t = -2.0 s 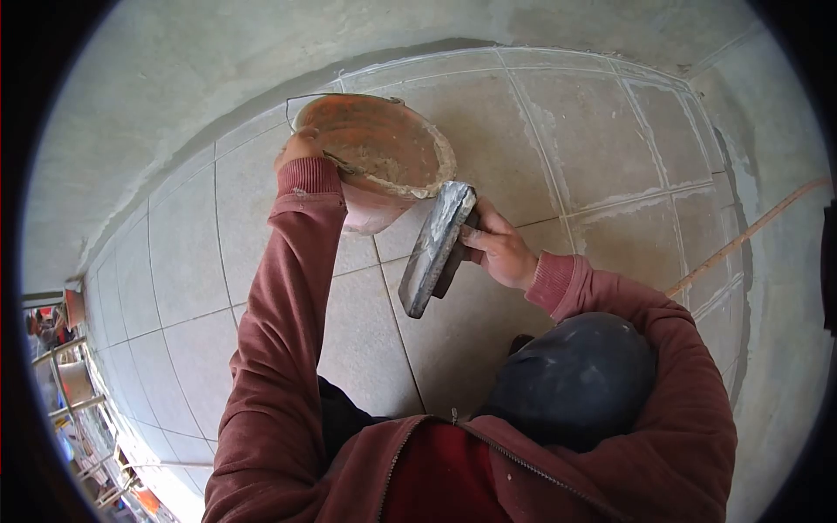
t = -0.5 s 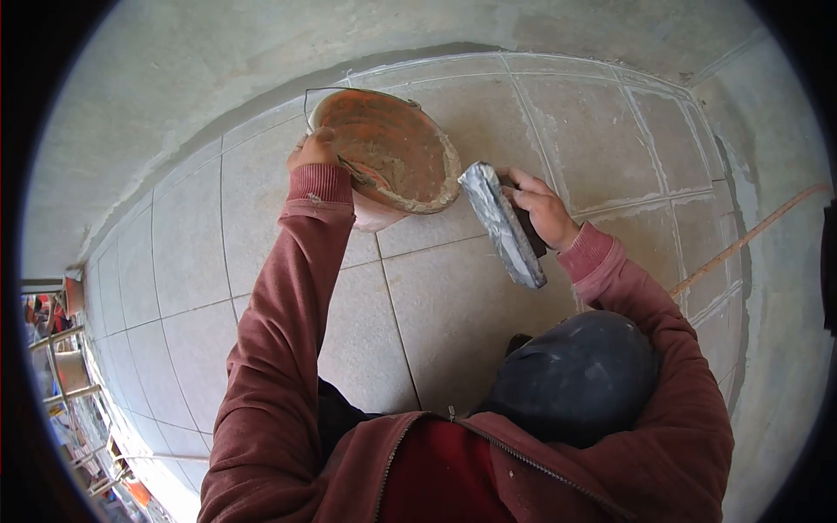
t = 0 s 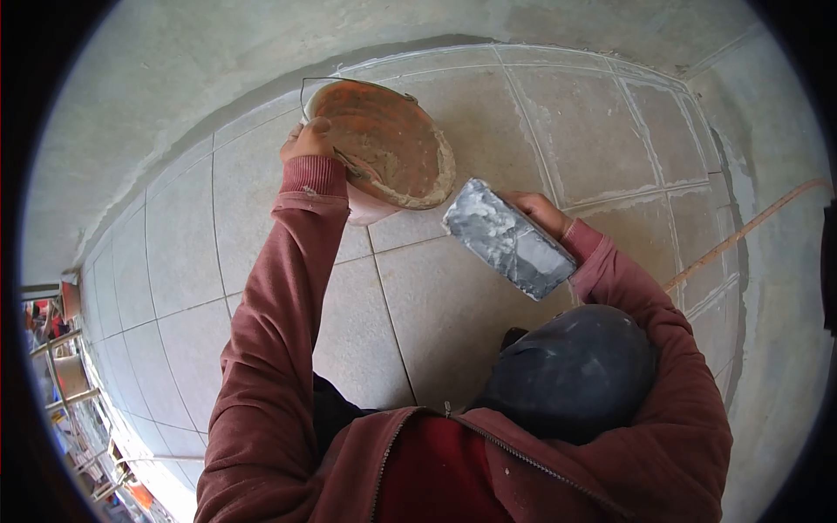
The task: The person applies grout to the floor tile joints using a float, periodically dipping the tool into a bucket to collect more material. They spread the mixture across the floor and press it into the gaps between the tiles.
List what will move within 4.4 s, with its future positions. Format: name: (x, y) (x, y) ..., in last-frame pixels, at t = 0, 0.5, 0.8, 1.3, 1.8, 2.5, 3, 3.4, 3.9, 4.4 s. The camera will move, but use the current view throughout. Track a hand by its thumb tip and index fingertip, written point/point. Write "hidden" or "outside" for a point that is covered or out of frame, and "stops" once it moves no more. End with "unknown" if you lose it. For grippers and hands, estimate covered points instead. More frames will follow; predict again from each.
orange grout bucket: (379, 146) (378, 163) (384, 163) stops
gray grout float: (510, 239) (528, 230) (536, 234) (524, 226) (543, 222) (528, 251) (550, 237) (511, 253) (561, 233) (560, 234)
left hand: (324, 114)/(323, 115) (318, 143)/(317, 133) (332, 137)/(330, 124) (339, 135)/(331, 122) (338, 131)/(333, 117) (336, 133)/(333, 118) (337, 131)/(335, 119) (341, 130)/(338, 117) (324, 136)/(319, 125) (331, 132)/(328, 119)
right hand: (502, 207)/(480, 198) (528, 233)/(513, 217) (535, 235)/(521, 220) (524, 228)/(509, 211) (540, 226)/(526, 215) (521, 234)/(512, 224) (548, 230)/(539, 219) (507, 235)/(500, 228) (556, 231)/(547, 219) (560, 226)/(549, 219)

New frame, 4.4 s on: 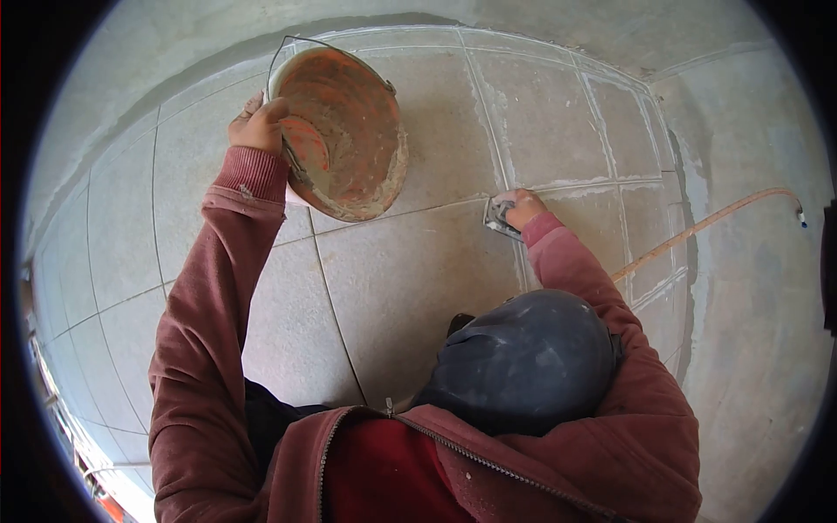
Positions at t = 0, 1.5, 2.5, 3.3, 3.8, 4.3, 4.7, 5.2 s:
orange grout bucket: (339, 135) (338, 135) (339, 136) (341, 135) (341, 137) (300, 142) (223, 169) (229, 183)
gray grout float: (511, 220) (498, 213) (518, 205) (526, 209) (505, 229) (512, 235) (464, 238) (461, 230)
left hand: (282, 101)/(279, 88) (285, 105)/(281, 89) (280, 105)/(276, 92) (288, 101)/(285, 85) (287, 107)/(284, 89) (221, 122)/(228, 118) (157, 157)/(162, 155) (165, 167)/(169, 168)
right hand: (511, 211)/(500, 204) (508, 190)/(487, 173) (514, 194)/(501, 187) (522, 208)/(509, 199) (508, 199)/(502, 195) (513, 214)/(504, 201) (455, 221)/(443, 208) (459, 221)/(444, 209)

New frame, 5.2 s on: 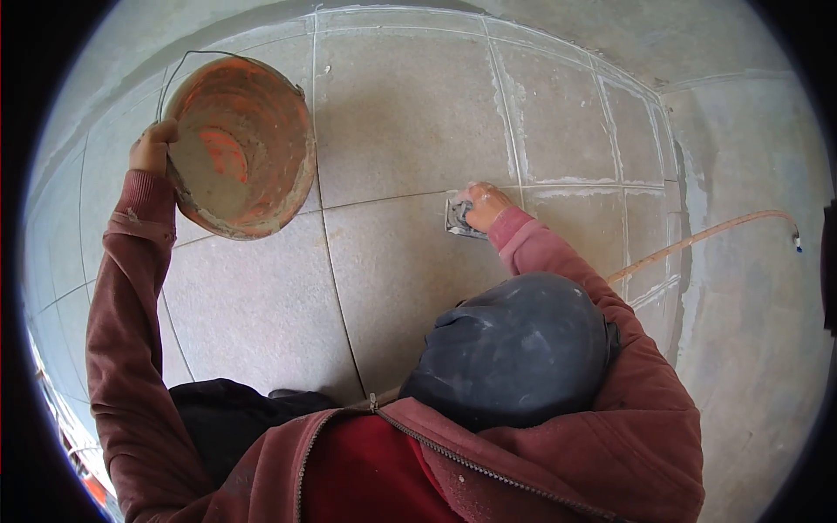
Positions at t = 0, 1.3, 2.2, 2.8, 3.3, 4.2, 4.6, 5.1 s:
orange grout bucket: (239, 148) (225, 152) (229, 151) (222, 153) stops
gray grout float: (473, 217) (326, 196) (438, 231) (432, 217) (439, 224) (447, 218) (448, 229) (447, 233)
left hand: (172, 127)/(176, 128) (173, 134)/(174, 104) (163, 126)/(169, 107) (149, 146)/(155, 125) (152, 144)/(158, 122) (147, 164)/(151, 140) (148, 164)/(151, 136) (151, 156)/(157, 124)
right hand: (472, 207)/(458, 194) (298, 171)/(295, 179) (439, 221)/(415, 204) (427, 217)/(412, 206) (434, 213)/(423, 200) (438, 217)/(426, 201) (444, 208)/(437, 195) (442, 220)/(430, 208)

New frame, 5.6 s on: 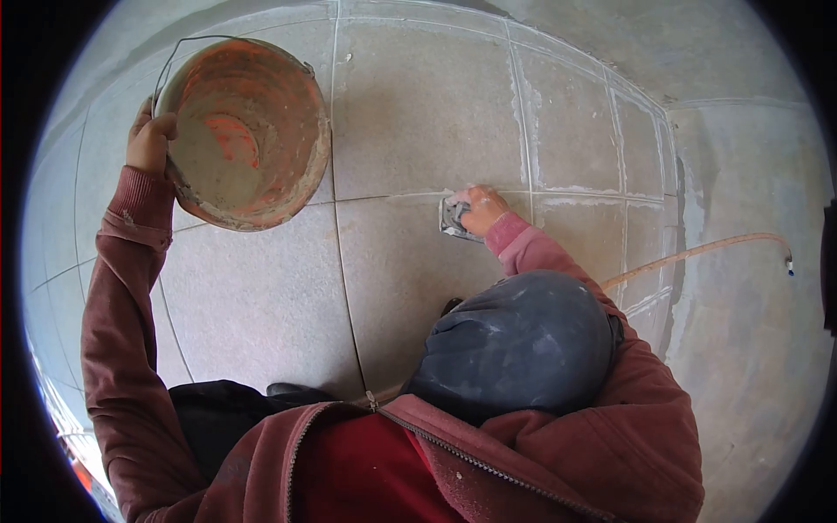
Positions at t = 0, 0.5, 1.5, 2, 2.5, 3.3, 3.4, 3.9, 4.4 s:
orange grout bucket: (245, 135) (246, 133) (241, 133) (236, 137) (231, 145) (228, 136) (233, 143) (224, 132) (236, 135)
gray grout float: (468, 220) (419, 259) (443, 233) (426, 235) (357, 199) (267, 171) (296, 169) (398, 210) (373, 214)
left hand: (170, 119)/(179, 88) (168, 119)/(178, 85) (165, 122)/(174, 89) (159, 137)/(165, 104) (159, 149)/(165, 106) (192, 118)/(205, 77) (187, 122)/(197, 84) (174, 125)/(184, 99) (189, 134)/(193, 116)
right hand: (465, 211)/(457, 198) (420, 231)/(408, 222) (440, 207)/(432, 198) (421, 210)/(418, 197) (350, 181)/(317, 171) (223, 152)/(221, 160) (259, 149)/(254, 157) (394, 200)/(372, 186) (373, 205)/(357, 194)

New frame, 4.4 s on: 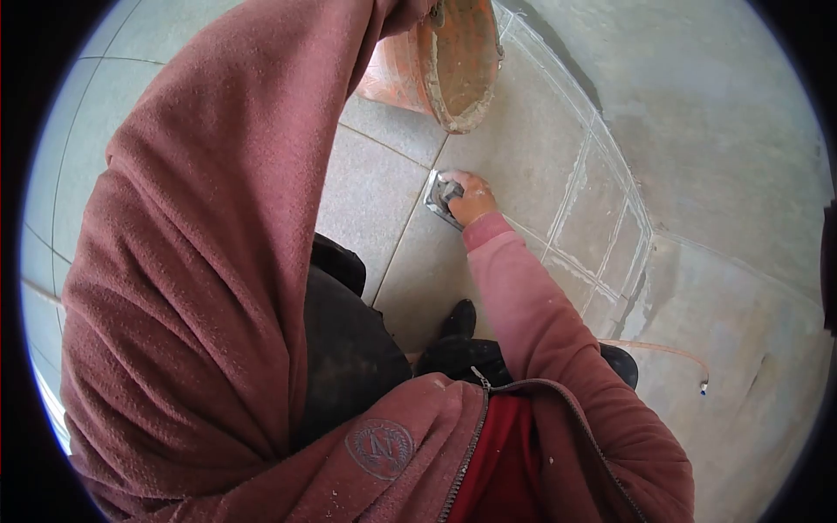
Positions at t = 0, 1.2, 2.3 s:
gray grout float: (454, 203) (475, 221) hidden
right hand: (460, 195)/(448, 178) (485, 196)/(474, 186) unknown

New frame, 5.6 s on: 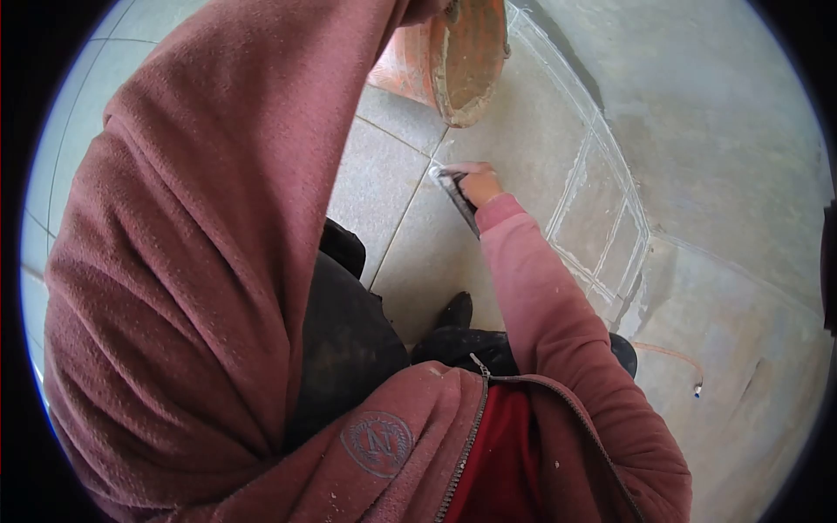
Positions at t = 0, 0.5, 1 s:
gray grout float: (458, 200) (492, 185) (539, 164)

